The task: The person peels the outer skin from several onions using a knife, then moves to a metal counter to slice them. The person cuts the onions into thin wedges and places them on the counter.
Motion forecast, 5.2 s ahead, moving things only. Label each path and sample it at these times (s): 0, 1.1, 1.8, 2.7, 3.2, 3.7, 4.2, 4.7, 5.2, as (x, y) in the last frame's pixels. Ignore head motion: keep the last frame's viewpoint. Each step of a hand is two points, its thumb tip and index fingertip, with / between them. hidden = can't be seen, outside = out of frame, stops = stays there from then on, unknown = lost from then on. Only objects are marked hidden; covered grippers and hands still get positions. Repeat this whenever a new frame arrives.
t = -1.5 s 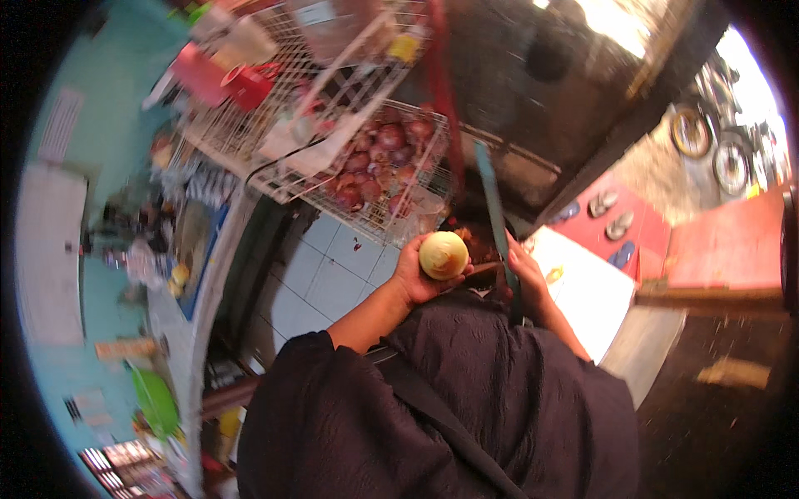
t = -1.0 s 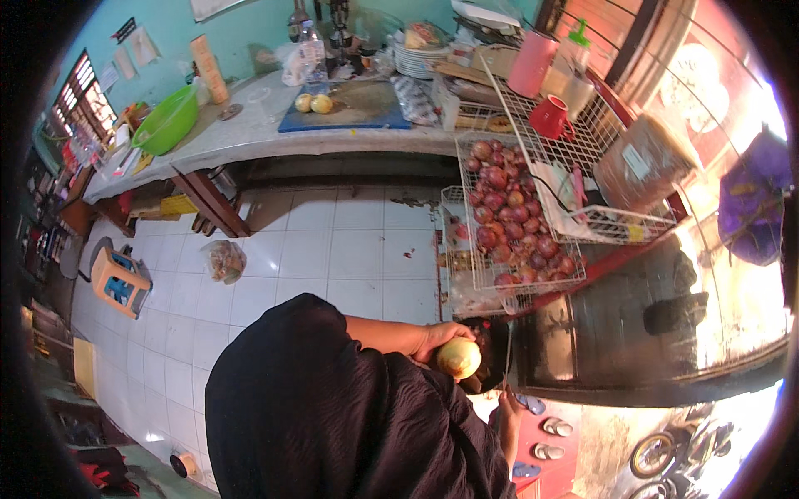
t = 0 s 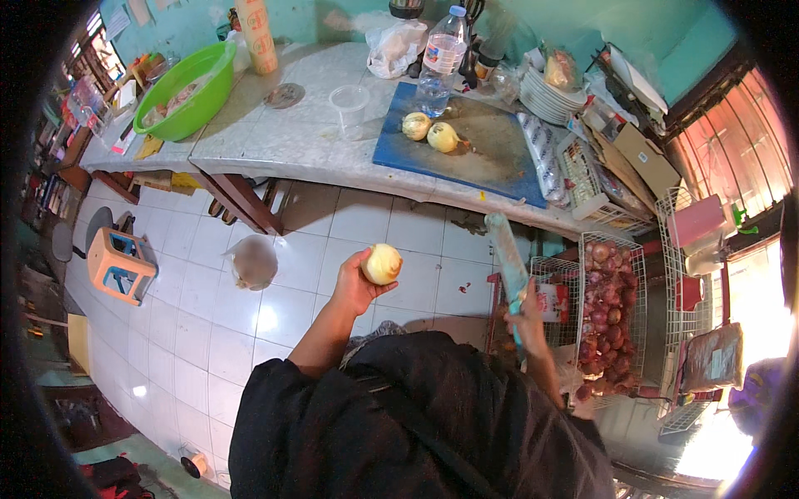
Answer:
teal kitchen knife: (509, 268) (502, 145) (502, 145) (502, 162) (502, 183) (388, 423) (330, 487) outside outside
smooth peeled onion: (381, 263) (415, 161) (416, 162) (385, 165) (376, 159) (400, 253) (447, 490) outside outside
peeled onion with dark streaks: (416, 126) (417, 123) (421, 133) (413, 128) (413, 135) (449, 265) outside outside outside
peeled onion with brown stem: (443, 137) (439, 136) (445, 140) (430, 157) (417, 168) (421, 296) outside outside outside
left hand: (367, 247)/(383, 251) (426, 161)/(411, 121) (422, 139)/(423, 134) (388, 131)/(419, 137) (394, 135)/(423, 149) (448, 236)/(461, 273) (482, 494)/outside outside outside
right hand: (507, 318)/(531, 280) (436, 164)/(430, 129) (456, 146)/(431, 138) (516, 185)/(518, 171) (495, 214)/(496, 217) (358, 436)/(362, 433) (302, 481)/(297, 482) outside outside

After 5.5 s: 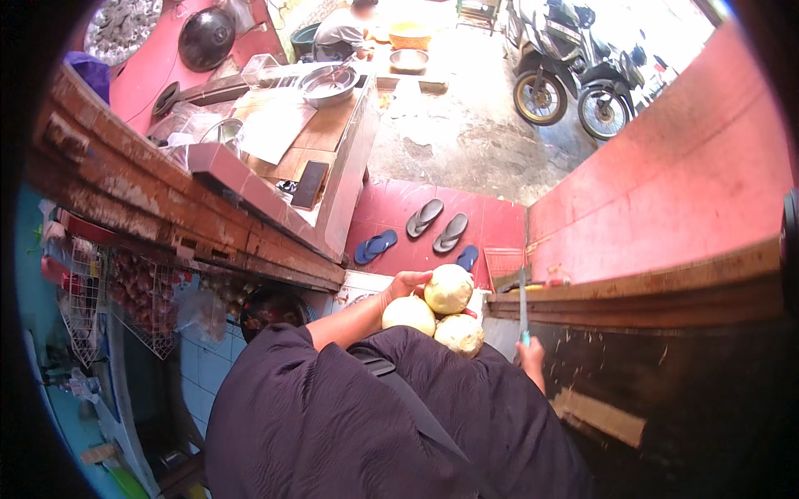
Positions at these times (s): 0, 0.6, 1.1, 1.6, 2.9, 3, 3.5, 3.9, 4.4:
teal kitchen knife: (523, 312) (602, 208) (620, 194) (608, 188) (509, 125) (505, 122) (489, 115) (486, 111) (529, 138)
smooth peeled onion: (408, 317) (449, 215) (449, 205) (464, 200) (404, 120) (402, 117) (377, 107) (387, 102) (469, 67)
peeled onion with dark streaks: (448, 288) (479, 183) (465, 176) (479, 174) (417, 100) (417, 98) (385, 93) (393, 89) (477, 62)
peeled onion with brown stem: (458, 336) (498, 221) (487, 217) (498, 215) (439, 121) (438, 117) (406, 105) (414, 104) (489, 79)
left hand: (428, 268)/(460, 278) (455, 169)/(494, 179) (441, 159)/(477, 165) (460, 155)/(491, 168) (397, 91)/(431, 97) (396, 89)/(430, 95) (366, 86)/(398, 91) (371, 81)/(401, 87) (466, 49)/(486, 65)
right hand: (516, 343)/(526, 346) (599, 245)/(599, 245) (603, 231)/(603, 230) (595, 227)/(595, 227) (511, 160)/(513, 162) (508, 156)/(511, 158) (493, 139)/(494, 141) (492, 138)/(495, 139) (524, 156)/(526, 159)

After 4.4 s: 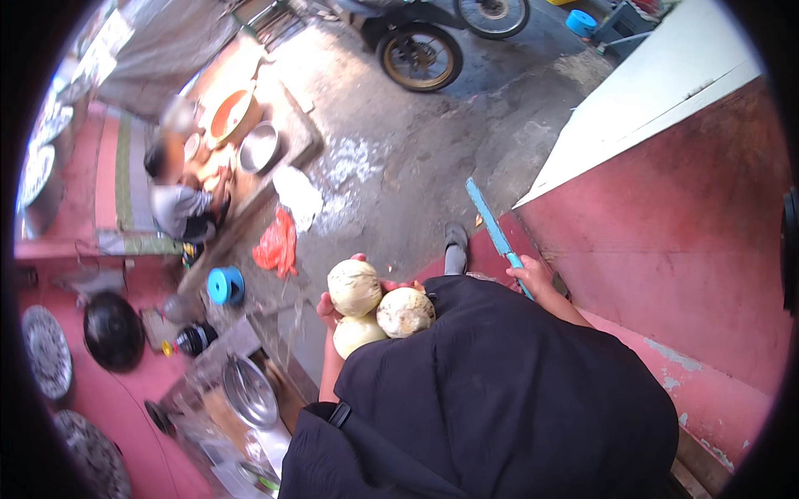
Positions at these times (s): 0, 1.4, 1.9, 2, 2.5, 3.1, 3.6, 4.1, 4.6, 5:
teal kitchen knife: (497, 235) hidden (622, 30) (630, 41) hidden hidden hidden (751, 261) (748, 315) (742, 353)
smooth peeled onion: (360, 336) outside outside outside (670, 39) (727, 102) (752, 158) (766, 222) (768, 278) (764, 314)
peeled onion with dark streaks: (355, 287) outside outside (625, 2) (679, 50) (734, 115) (756, 171) (767, 234) (767, 289) (762, 325)
peeled onion with brown stem: (404, 313) outside (620, 3) (625, 7) (675, 53) (731, 111) (753, 168) (766, 231) (766, 289) (761, 325)
left hand: (316, 296)/(365, 252) outside outside/(627, 6) outside/(631, 9) (682, 43)/(683, 57) (736, 111)/(735, 122) (758, 168)/(756, 178) (769, 233)/(765, 241) (769, 288)/(765, 296) (765, 322)/(760, 331)
right hand: (507, 269)/(511, 268) (596, 84)/(600, 90) (615, 44)/(615, 48) (622, 57)/(623, 62) (639, 111)/(638, 117) (693, 144)/(691, 151) (703, 185)/(700, 190) (740, 251)/(738, 257) (722, 281)/(718, 284) (734, 346)/(732, 351)

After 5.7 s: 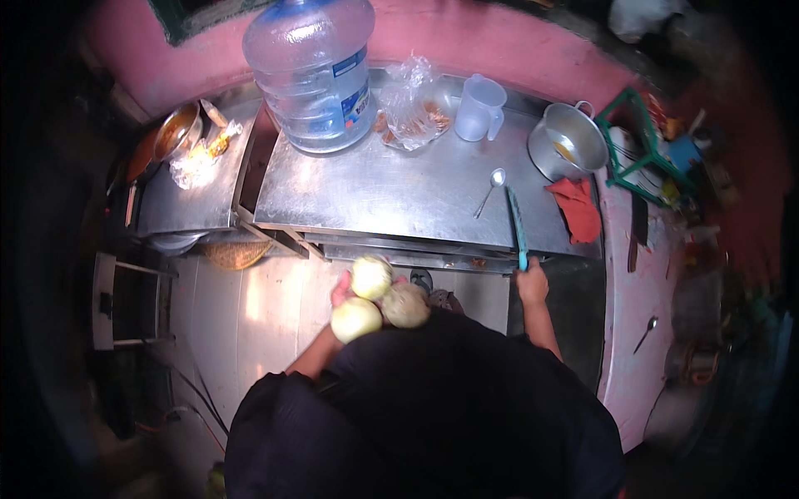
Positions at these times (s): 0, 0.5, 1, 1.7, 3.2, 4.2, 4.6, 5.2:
teal kitchen knife: (518, 231) (524, 135) (524, 135) (524, 135) (524, 135) (524, 135) (521, 144) (516, 156)
smooth peeled onion: (356, 321) (350, 256) (365, 215) hidden (379, 211) (405, 169) (391, 186) (391, 153)
peeled onion with dark streaks: (371, 277) (362, 199) (374, 183) (370, 184) (394, 169) (473, 108) stops
peeled onion with brown stem: (404, 304) (406, 166) (385, 159) hidden (427, 133) (440, 95) stops
clear plastic bag with brown food: (412, 110) (412, 110) (410, 58) outside (609, 15) stops
translucent plastic measuring jug: (479, 110) (479, 110) (479, 110) (479, 110) (479, 110) (484, 115) (495, 102) (511, 95)
left hand: (335, 272)/(382, 259) (330, 205)/(361, 192) (358, 173)/(385, 178) (351, 148)/(376, 159) (374, 167)/(403, 170) (386, 122)/(389, 125) (398, 154)/(393, 138) (401, 157)/(396, 135)
right hand: (517, 275)/(527, 270) (415, 134)/(419, 109) (439, 7)/(433, 9) unknown

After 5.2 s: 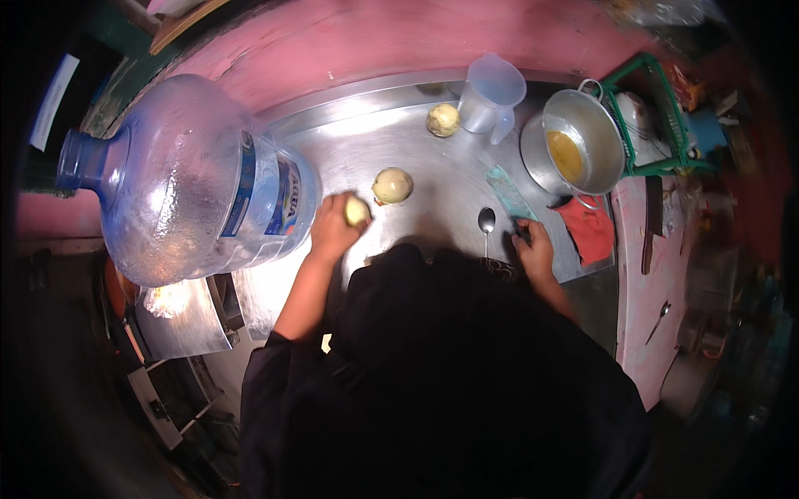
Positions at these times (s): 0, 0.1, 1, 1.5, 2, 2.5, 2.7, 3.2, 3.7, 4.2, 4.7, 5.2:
teal kitchen knife: (512, 203) (514, 211) (494, 245) (472, 235) (436, 237) (413, 202) (428, 218) (418, 211) (415, 211) (436, 220) (420, 229) (404, 232)
smooth peeled onion: (353, 211) (347, 189) (362, 126) stops
peeled onion with brown stem: (392, 186) (392, 186) (438, 231) (430, 233) (431, 225) (425, 215) (426, 219) (426, 219) (421, 213) (382, 215) (407, 244) (414, 245)
left hand: (367, 223)/(351, 193) (357, 199)/(345, 168) (417, 231)/(415, 208) (429, 238)/(425, 218) (431, 226)/(424, 212) (421, 211)/(412, 200) (431, 157)/(425, 142) (450, 169)/(450, 148) (426, 234)/(403, 213) (392, 229)/(375, 200) (409, 248)/(395, 229) (418, 249)/(409, 233)
right hand: (516, 239)/(521, 224) (525, 252)/(530, 235) (493, 276)/(495, 272) (482, 273)/(490, 265) (469, 272)/(482, 275) (457, 239)/(474, 245) (459, 246)/(476, 253) (454, 242)/(465, 239) (447, 242)/(457, 241) (459, 245)/(463, 251) (453, 256)/(463, 250) (440, 258)/(448, 256)

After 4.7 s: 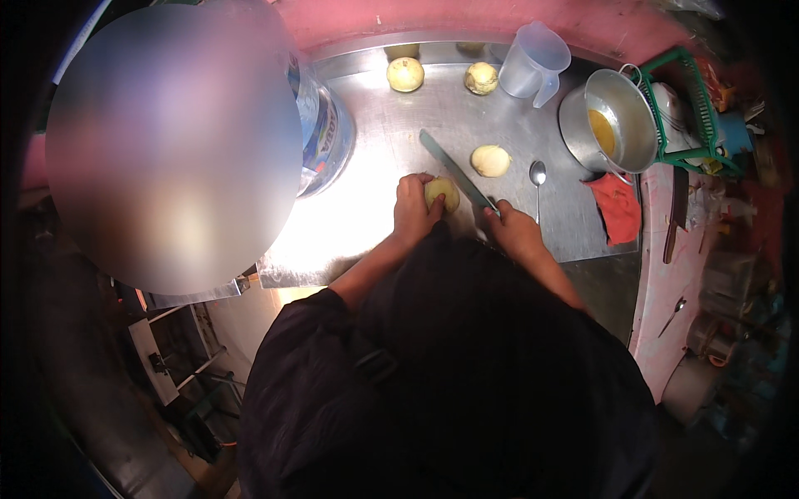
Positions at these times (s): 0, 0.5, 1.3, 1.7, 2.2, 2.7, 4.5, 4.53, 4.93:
teal kitchen knife: (459, 175) (445, 179) (453, 186) (444, 180) (440, 183) (454, 199) (462, 185) (462, 185) (449, 196)
peeled onion with brown stem: (441, 195) (447, 197) (447, 199) (450, 201) (449, 201) (449, 203) (447, 210) stops
left hand: (441, 200)/(430, 178) (449, 203)/(442, 185) (449, 198)/(440, 195) (454, 201)/(443, 198) (451, 201)/(443, 198) (450, 203)/(442, 201) (447, 214)/(445, 203) (448, 215)/(446, 204) (453, 218)/(451, 211)
right hand: (487, 211)/(496, 209) (472, 213)/(480, 213) (484, 222)/(495, 221) (468, 212)/(482, 213) (466, 218)/(480, 220) (480, 237)/(493, 236) (485, 222)/(496, 220) (485, 226)/(496, 223) (473, 234)/(482, 229)

